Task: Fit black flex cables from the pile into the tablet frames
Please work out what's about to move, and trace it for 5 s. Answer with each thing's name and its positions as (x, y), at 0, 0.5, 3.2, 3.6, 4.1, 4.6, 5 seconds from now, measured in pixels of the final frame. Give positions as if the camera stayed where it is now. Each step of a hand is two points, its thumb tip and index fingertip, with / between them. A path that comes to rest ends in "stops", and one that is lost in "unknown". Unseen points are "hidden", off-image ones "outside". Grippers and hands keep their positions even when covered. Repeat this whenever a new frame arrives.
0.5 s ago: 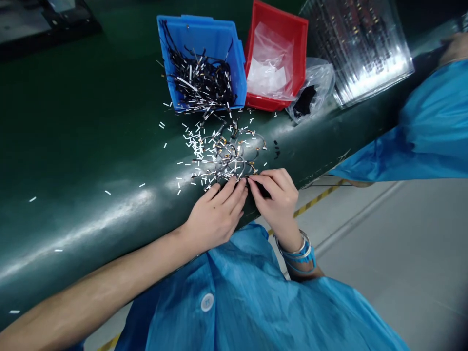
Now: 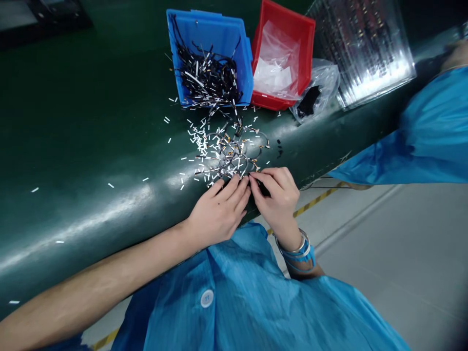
black tablet frame with silver panels: (33, 14) (33, 14) hidden (127, 182) stops
black flex cable: (249, 176) (249, 176) (281, 161) (272, 172) (277, 178) (257, 171) (257, 171)
right hand: (254, 178)/(247, 177) (253, 172)/(249, 178) (288, 162)/(282, 160) (278, 171)/(275, 172) (282, 177)/(278, 178) (263, 170)/(257, 173) (263, 170)/(259, 173)

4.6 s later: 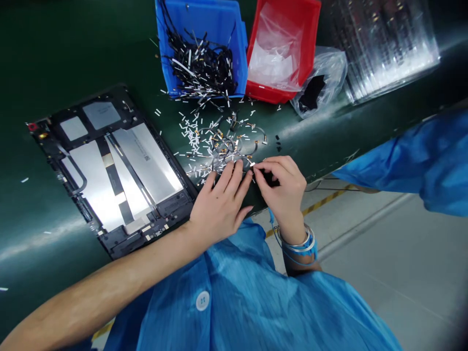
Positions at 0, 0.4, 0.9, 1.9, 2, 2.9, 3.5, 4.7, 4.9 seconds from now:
black flex cable: (252, 168) (251, 169) (251, 170) (251, 170) (250, 170) (250, 171) (256, 181) (231, 134) (202, 133)
right hand: (257, 167)/(251, 171) (257, 168)/(253, 170) (257, 171)/(250, 172) (263, 177)/(249, 171) (263, 177)/(250, 171) (264, 179)/(246, 171) (265, 173)/(264, 178) (241, 123)/(245, 132) (201, 126)/(209, 138)

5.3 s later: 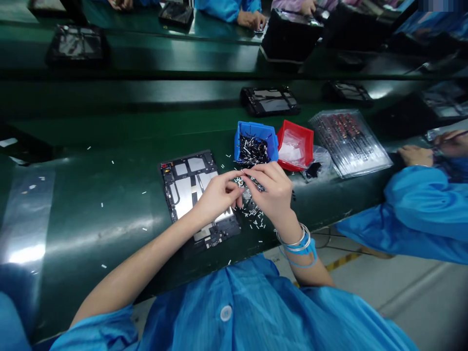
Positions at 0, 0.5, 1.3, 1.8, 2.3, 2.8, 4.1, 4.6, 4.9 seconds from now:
black tablet frame with silver panels: (197, 197) (197, 197) (197, 197) (197, 197) (197, 197) (197, 197) (206, 216) stops
black flex cable: (242, 175) (243, 176) (242, 176) (246, 177) (240, 182) (239, 188) (184, 201) (184, 217) (184, 217)
left hand: (244, 189)/(249, 174) (231, 183)/(236, 166) (238, 183)/(241, 182) (239, 181)/(242, 180) (243, 188)/(246, 164) (236, 193)/(243, 165) (172, 188)/(171, 171) (175, 248)/(181, 231) (173, 246)/(181, 229)
right hand: (246, 175)/(242, 174) (250, 174)/(245, 178) (247, 174)/(250, 173) (254, 173)/(248, 177) (244, 181)/(235, 181) (245, 184)/(239, 184) (180, 200)/(179, 190) (182, 214)/(178, 206) (182, 210)/(184, 209)

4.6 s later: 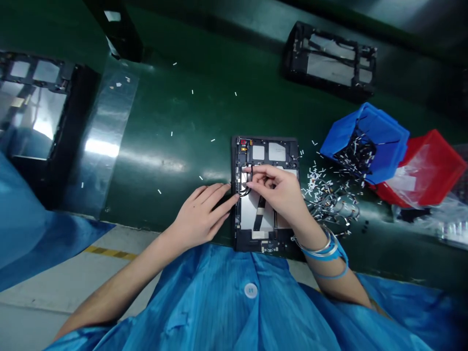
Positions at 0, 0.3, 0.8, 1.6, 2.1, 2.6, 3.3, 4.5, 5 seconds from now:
black tablet frame with silver panels: (266, 195) (266, 193) (266, 193) (266, 193) (266, 193) (266, 193) (264, 187) (334, 44) (334, 44)
black flex cable: (246, 187) (246, 187) (247, 186) (247, 185) (247, 180) (248, 178) (254, 171) hidden hidden
left hand: (226, 212)/(236, 198) (223, 208)/(236, 197) (220, 208)/(237, 196) (239, 216)/(244, 194) (240, 216)/(246, 198) (242, 216)/(244, 199) (242, 219)/(237, 188) unknown
right hand: (246, 183)/(243, 172) (248, 179)/(249, 178) (249, 175)/(248, 177) (249, 174)/(250, 176) (249, 174)/(249, 176) (263, 178)/(247, 172) (295, 189)/(300, 173) (333, 210)/(318, 208) (356, 249)/(354, 248)

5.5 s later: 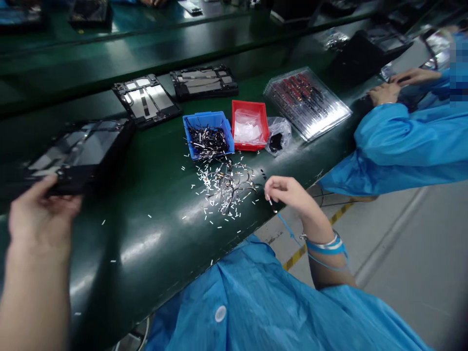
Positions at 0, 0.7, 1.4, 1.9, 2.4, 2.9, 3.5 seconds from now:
black flex cable: (268, 193) (267, 186) (256, 189) (229, 194) (197, 194) (199, 185) (195, 200)
right hand: (265, 194)/(266, 196) (268, 189)/(268, 190) (260, 192)/(259, 194) (235, 201)/(230, 206) (202, 198)/(192, 198) (212, 180)/(205, 181) (196, 195)/(193, 202)

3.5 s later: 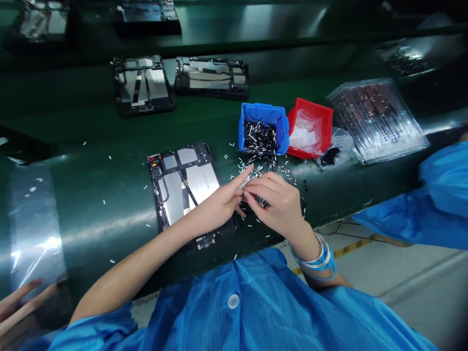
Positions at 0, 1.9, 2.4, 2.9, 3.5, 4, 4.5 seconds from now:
black tablet frame with silver panels: (212, 76) (178, 143) (196, 210) (196, 207) (211, 222) stops
black flex cable: (243, 193) (263, 174) (260, 168) (255, 179) (178, 224) (176, 225) (180, 222)
left hand: (245, 199)/(254, 165) (176, 190)/(164, 195) unknown
right hand: (248, 189)/(242, 195) (265, 175)/(261, 175) (267, 170)/(256, 168) (256, 181)/(253, 176) (176, 223)/(175, 215) (176, 215)/(181, 217) (181, 211)/(184, 211)

